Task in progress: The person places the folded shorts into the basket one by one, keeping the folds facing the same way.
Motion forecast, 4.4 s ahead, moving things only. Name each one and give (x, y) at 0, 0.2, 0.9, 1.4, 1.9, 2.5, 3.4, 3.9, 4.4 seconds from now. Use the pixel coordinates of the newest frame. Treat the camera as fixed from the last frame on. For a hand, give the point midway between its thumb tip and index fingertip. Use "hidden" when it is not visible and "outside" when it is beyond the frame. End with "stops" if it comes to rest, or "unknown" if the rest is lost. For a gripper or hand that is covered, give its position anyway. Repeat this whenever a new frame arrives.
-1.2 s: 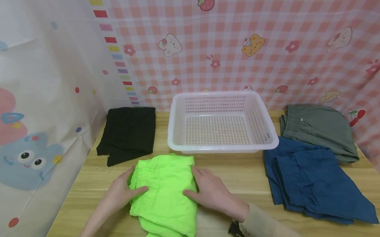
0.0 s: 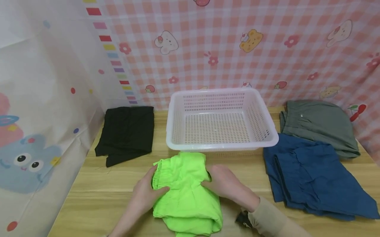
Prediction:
neon green shorts: (186, 192) (185, 192) (185, 192) (181, 191) (182, 188) (185, 177) (187, 153) (183, 128) (177, 111)
left hand: (163, 172) (164, 172) (162, 171) (159, 170) (157, 167) (160, 157) (155, 140) (150, 124) (145, 111)
right hand: (202, 180) (202, 179) (197, 174) (195, 178) (195, 176) (201, 169) (202, 141) (196, 114) (189, 94)

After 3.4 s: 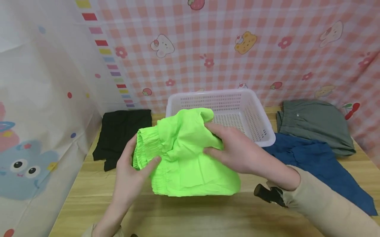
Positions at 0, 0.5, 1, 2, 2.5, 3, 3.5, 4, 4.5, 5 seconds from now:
neon green shorts: (185, 154) (180, 130) (174, 113) (180, 110) (198, 120) (208, 122) (211, 126) stops
left hand: (153, 143) (148, 126) (142, 114) (150, 107) (171, 111) (183, 115) (184, 124) (191, 129) (194, 134) (194, 135)
right hand: (199, 142) (193, 115) (186, 96) (192, 97) (205, 108) (214, 115) (222, 118) (223, 118) (226, 124) (228, 127)

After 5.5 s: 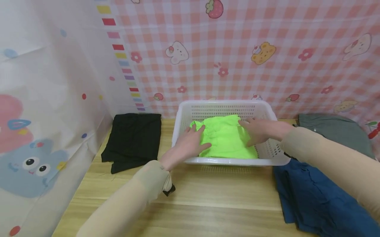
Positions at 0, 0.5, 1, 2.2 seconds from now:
left hand: (205, 134) (209, 133) (215, 137) (256, 174)
right hand: (238, 132) (242, 133) (249, 135) (286, 155)

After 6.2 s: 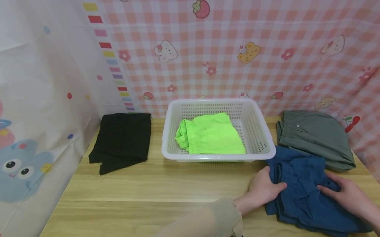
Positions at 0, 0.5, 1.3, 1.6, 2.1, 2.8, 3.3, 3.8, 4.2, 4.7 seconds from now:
dark blue shorts: (306, 190) (307, 189) (322, 190) (328, 185) (324, 171) (285, 142) (254, 127) (227, 118) (215, 115) (207, 124)
right hand: (314, 177) (319, 173) (335, 168) (347, 165) (344, 149) (304, 124) (267, 110) (238, 99) (225, 98) (215, 108)

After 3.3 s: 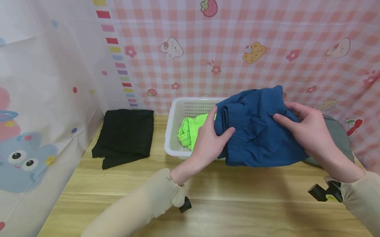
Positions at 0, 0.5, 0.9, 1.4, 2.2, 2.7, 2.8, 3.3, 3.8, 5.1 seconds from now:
dark blue shorts: (258, 127) (233, 116) (220, 113) (212, 122) (213, 127) stops
left hand: (223, 116) (202, 106) (192, 102) (187, 109) (193, 119) (192, 123) (192, 125) (193, 131) (193, 136) (195, 128)
right hand: (270, 110) (243, 99) (229, 97) (218, 107) (220, 116) (224, 125) (225, 127) (230, 138) (230, 142) (228, 130)

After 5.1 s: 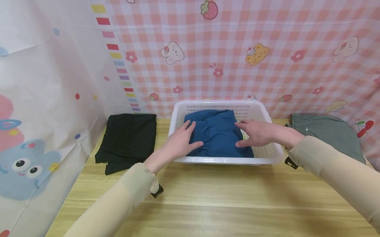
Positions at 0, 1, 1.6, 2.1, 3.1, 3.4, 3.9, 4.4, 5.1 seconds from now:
black shorts: (128, 140) (128, 140) (128, 140) (128, 140) (128, 140) (128, 140) (127, 142) (129, 143) (129, 158)
left hand: (197, 132) (171, 137) (148, 147) (131, 150) (111, 146) (109, 144) (107, 143) (114, 147) (114, 160)
right hand: (232, 134) (210, 137) (188, 146) (167, 151) (135, 152) (137, 148) (147, 143) (151, 144) (152, 158)

